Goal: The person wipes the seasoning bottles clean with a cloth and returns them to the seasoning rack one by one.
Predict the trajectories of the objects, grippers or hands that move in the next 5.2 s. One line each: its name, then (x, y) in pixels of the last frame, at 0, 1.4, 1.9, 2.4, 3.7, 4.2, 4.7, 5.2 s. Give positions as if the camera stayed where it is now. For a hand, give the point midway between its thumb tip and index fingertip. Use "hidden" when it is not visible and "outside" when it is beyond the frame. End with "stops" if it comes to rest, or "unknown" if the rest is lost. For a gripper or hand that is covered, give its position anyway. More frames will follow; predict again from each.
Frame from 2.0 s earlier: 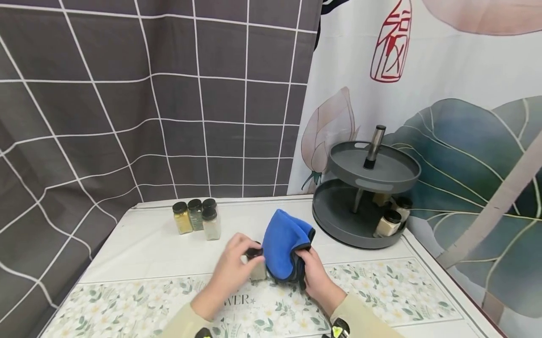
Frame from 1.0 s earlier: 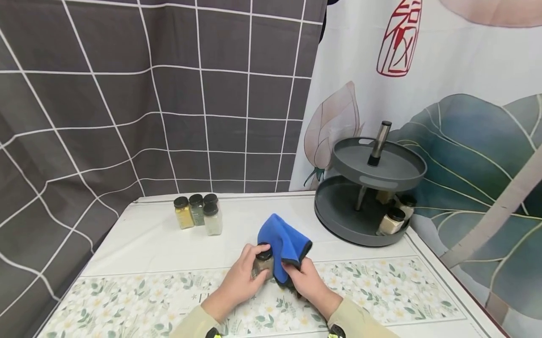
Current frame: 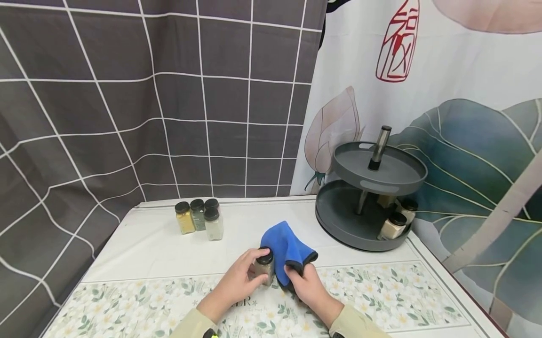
blue cloth with black trim: (286, 249) (291, 249) (289, 247) (289, 253) (289, 252) (285, 259) (283, 249) (281, 238)
jar of olive-brown seasoning: (264, 267) (269, 269) (264, 265) (264, 263) (262, 263) (260, 257) (263, 282) (278, 280)
left hand: (272, 264) (271, 266) (272, 262) (268, 260) (265, 261) (264, 258) (274, 268) (281, 270)
right hand: (290, 259) (294, 258) (290, 258) (289, 260) (285, 264) (280, 267) unknown

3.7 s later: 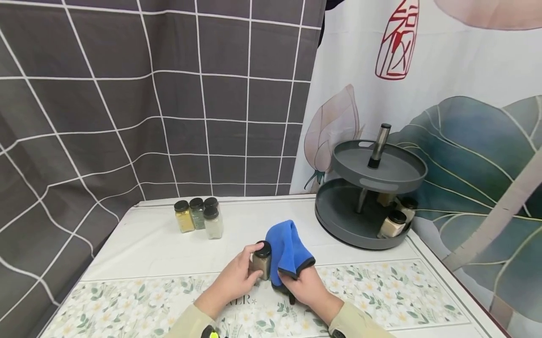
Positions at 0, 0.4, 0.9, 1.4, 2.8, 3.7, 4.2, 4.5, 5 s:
blue cloth with black trim: (288, 251) (285, 257) (283, 247) (281, 237) (276, 263) (282, 280) stops
jar of olive-brown seasoning: (262, 261) (259, 256) (263, 281) (278, 278) (242, 238) (257, 249) (306, 212) (346, 210) (362, 221)
left hand: (264, 259) (263, 257) (273, 266) (281, 268) (245, 233) (266, 252) (229, 235) (196, 231) (180, 235)

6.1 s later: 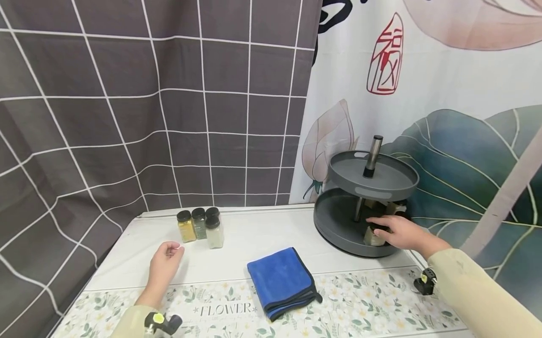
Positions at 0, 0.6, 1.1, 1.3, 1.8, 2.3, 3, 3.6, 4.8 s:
blue cloth with black trim: (282, 282) (282, 282) (282, 282) (274, 279) (273, 270) (288, 251) stops
jar of off-white seasoning: (214, 233) (214, 233) (215, 230) (214, 229) (224, 244) (266, 270) stops
left hand: (181, 249) (200, 239) (215, 235) (216, 233) (229, 247) (270, 273) stops
right hand: (374, 228) (344, 234) (280, 284) (274, 298) (287, 274) (299, 254) (285, 265) (293, 263) (297, 261)

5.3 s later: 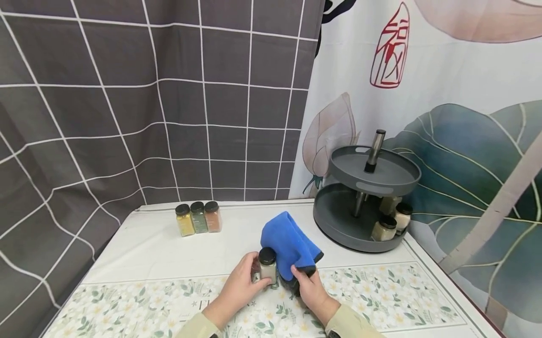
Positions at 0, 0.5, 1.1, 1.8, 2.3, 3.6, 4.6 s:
right hand: (296, 257) (289, 260) (289, 260) (288, 261) stops

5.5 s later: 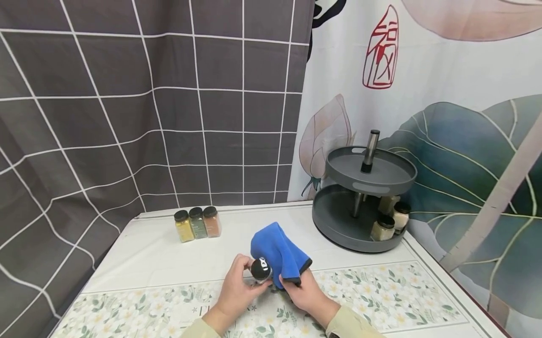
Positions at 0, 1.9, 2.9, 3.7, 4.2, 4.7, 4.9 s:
blue cloth with black trim: (279, 251) (307, 230) (286, 285) stops
jar of off-white seasoning: (261, 271) (253, 265) (251, 257) (255, 281) (269, 255) (340, 213) (350, 218)
left hand: (267, 275) (258, 257) (262, 256) (265, 265) (248, 245) (158, 226) (166, 230)
right hand: (284, 264) (311, 239) (264, 244) (263, 246) (278, 228) (343, 201) (354, 205)

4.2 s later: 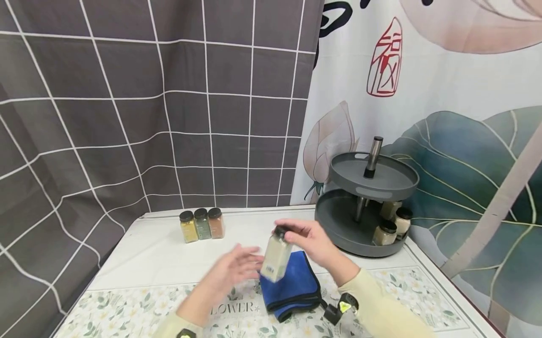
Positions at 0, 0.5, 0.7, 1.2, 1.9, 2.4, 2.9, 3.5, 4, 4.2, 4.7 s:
jar of off-white seasoning: (276, 254) (344, 216) (353, 222) (357, 232) (352, 232) (359, 235) (373, 237) (387, 236) (391, 233) stops
left hand: (253, 246) (164, 225) (171, 230) (178, 232) (179, 235) (180, 237) (179, 238) (179, 231) (189, 219) (191, 221) (190, 226)
right hand: (283, 230) (346, 205) (357, 209) (360, 219) (354, 220) (360, 225) (376, 228) (390, 223) (361, 235) (342, 243) (294, 291)

